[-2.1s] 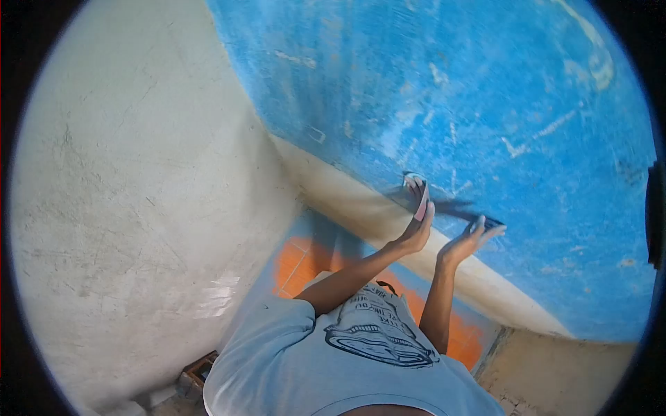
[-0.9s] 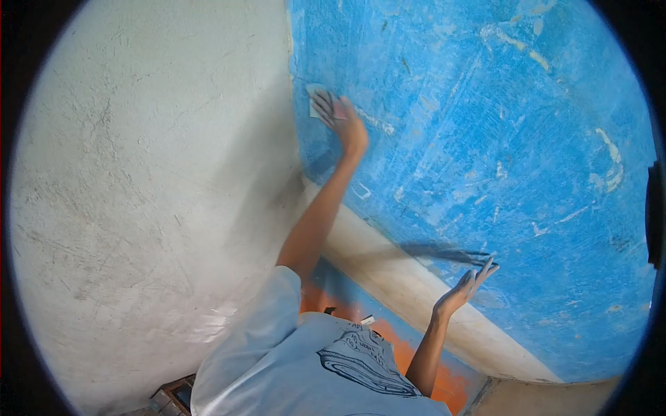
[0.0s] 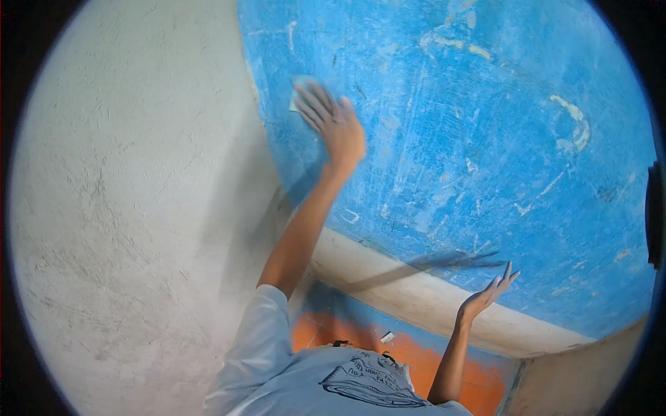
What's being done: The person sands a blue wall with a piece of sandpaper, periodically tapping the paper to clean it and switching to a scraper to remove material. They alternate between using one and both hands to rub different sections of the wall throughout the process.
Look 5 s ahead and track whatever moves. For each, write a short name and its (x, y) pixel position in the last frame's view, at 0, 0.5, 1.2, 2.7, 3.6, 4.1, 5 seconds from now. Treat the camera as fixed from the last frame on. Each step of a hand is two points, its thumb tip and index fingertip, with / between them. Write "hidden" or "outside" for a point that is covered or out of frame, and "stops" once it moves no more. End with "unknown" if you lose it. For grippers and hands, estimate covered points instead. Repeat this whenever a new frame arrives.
folded sheet of sandpaper: (309, 97) (383, 76) (423, 23) (583, 210) (543, 230) (498, 208) (456, 211)
left hand: (345, 100)/(314, 83) (434, 110)/(412, 71) (466, 41)/(436, 7) (579, 224)/(590, 194) (542, 244)/(553, 220) (515, 224)/(500, 200) (482, 213)/(458, 197)
right hand: (499, 278)/(510, 263) (519, 270)/(534, 261) (571, 277)/(581, 261) (570, 280)/(587, 261) (566, 290)/(583, 272) (558, 300)/(575, 284) (564, 302)/(577, 288)

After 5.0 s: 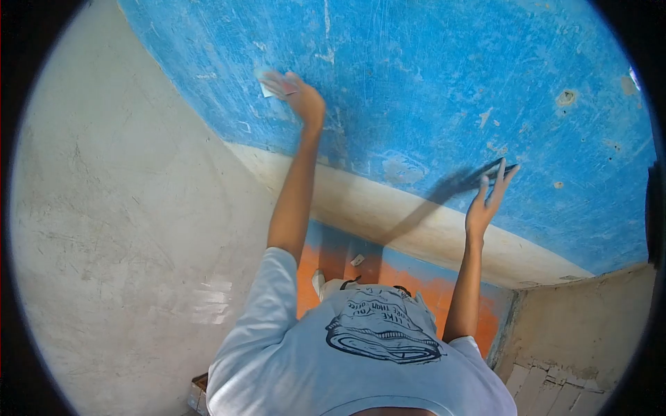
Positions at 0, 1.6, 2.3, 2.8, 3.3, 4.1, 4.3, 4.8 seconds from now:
folded sheet of sandpaper: (274, 85) (305, 123) (357, 192) (369, 244) (335, 219) (334, 145) (326, 146) (325, 145)
left hand: (304, 79)/(278, 75) (345, 125)/(322, 114) (346, 178)/(351, 175) (360, 232)/(357, 220) (324, 199)/(323, 183) (269, 126)/(252, 110) stops

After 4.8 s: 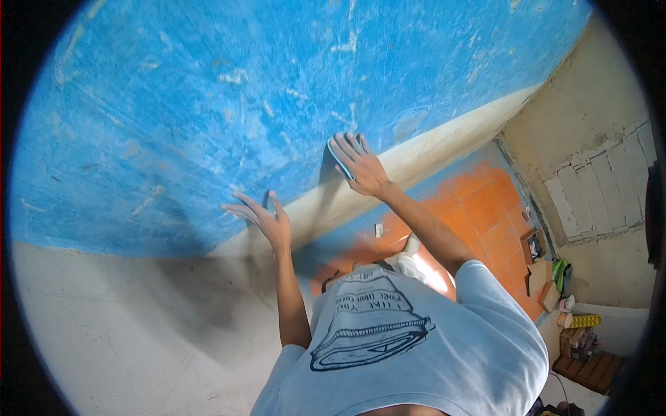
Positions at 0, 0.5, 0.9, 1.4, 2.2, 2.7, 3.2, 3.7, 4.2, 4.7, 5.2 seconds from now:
folded sheet of sandpaper: (344, 154) (340, 149) (391, 134) (381, 139) (380, 143) (383, 139) (346, 147) (332, 150) (374, 133) (385, 126) (350, 138)
left hand: (272, 193)/(233, 193) (270, 198)/(228, 200) (270, 195)/(224, 202) (279, 189)/(232, 201) (280, 191)/(233, 201) (277, 193)/(233, 201) (281, 193)/(238, 200) (272, 177)/(225, 201) (272, 179)/(227, 201) (274, 180)/(233, 200) (278, 183)/(239, 199)
right hand: (346, 153)/(354, 125) (343, 146)/(353, 120) (357, 140)/(374, 118) (345, 150)/(364, 126) (350, 150)/(368, 130) (357, 146)/(373, 124) (338, 161)/(340, 134) (328, 157)/(332, 125) (348, 151)/(354, 122) (354, 149)/(362, 117) (344, 149)/(355, 120)

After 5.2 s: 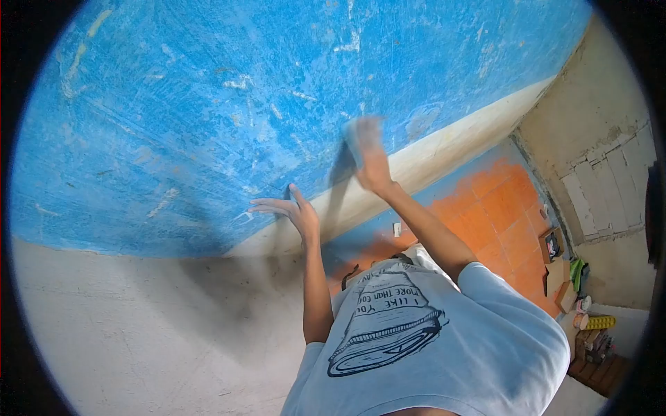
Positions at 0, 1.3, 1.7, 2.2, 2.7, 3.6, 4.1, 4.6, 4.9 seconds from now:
folded sheet of sandpaper: (362, 137) (330, 159) (343, 206) (372, 232) (416, 188) (358, 121) (408, 113) (379, 129) (402, 111)
left hand: (291, 184)/(253, 201) (296, 196)/(259, 203) (323, 206)/(308, 193) (353, 240)/(356, 214) (418, 188)/(406, 188) (379, 103)/(345, 120) (413, 102)/(381, 109) (398, 111)/(367, 119) (405, 99)/(372, 110)
right hand: (356, 149)/(365, 119) (336, 156)/(341, 125) (343, 212)/(337, 198) (374, 224)/(364, 189) (421, 154)/(411, 130) (481, 95)/(476, 75) (478, 94)/(475, 74) (479, 91)/(476, 69) (476, 88)/(474, 70)

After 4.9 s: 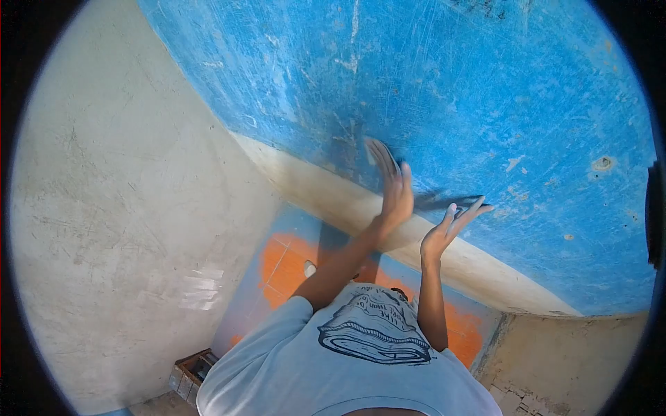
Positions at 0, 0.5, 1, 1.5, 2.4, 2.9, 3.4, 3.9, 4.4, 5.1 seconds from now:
folded sheet of sandpaper: (381, 157) (375, 160) (359, 142) (321, 129) (329, 120) (364, 139) (365, 149) (367, 147) (359, 144) (380, 269)
left hand: (391, 150)/(362, 135) (387, 156)/(363, 141) (383, 146)/(358, 132) (346, 126)/(335, 121) (355, 120)/(326, 112) (380, 138)/(355, 123) (376, 137)/(345, 129) (377, 135)/(346, 126) (367, 130)/(335, 124) (372, 252)/(382, 243)
right hand: (458, 205)/(485, 198) (457, 206)/(488, 203) (462, 214)/(487, 203) (454, 213)/(485, 204) (444, 213)/(482, 205) (443, 211)/(482, 205) (448, 213)/(483, 207) (451, 211)/(485, 207) (452, 215)/(486, 210) (416, 264)/(410, 252)

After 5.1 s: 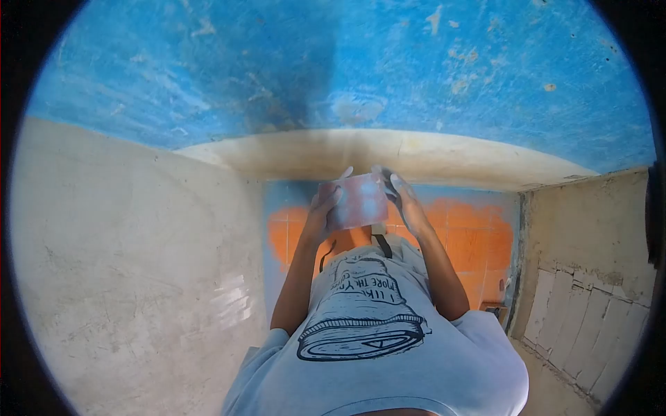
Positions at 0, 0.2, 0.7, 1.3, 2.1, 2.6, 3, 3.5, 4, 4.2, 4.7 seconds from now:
folded sheet of sandpaper: (357, 201) (322, 233) (295, 298) (268, 266) (259, 197) (231, 159) (251, 100) (234, 115) (249, 102) (290, 92) (271, 97)
left hand: (337, 188)/(346, 174) (311, 229)/(311, 208) (281, 288)/(279, 271) (251, 258)/(245, 241) (233, 192)/(232, 173) (174, 155)/(168, 141) (168, 144)/(154, 129) (186, 118)/(161, 122) (188, 112)/(166, 122) (187, 113)/(166, 121) unknown
right hand: (392, 179)/(382, 169) (343, 224)/(338, 212) (296, 300)/(301, 291) (264, 270)/(264, 253) (256, 196)/(261, 182) (229, 159)/(237, 137) (229, 105)/(256, 88) (238, 117)/(242, 92) (235, 108)/(248, 86) (257, 96)/(277, 77) (250, 102)/(271, 80)

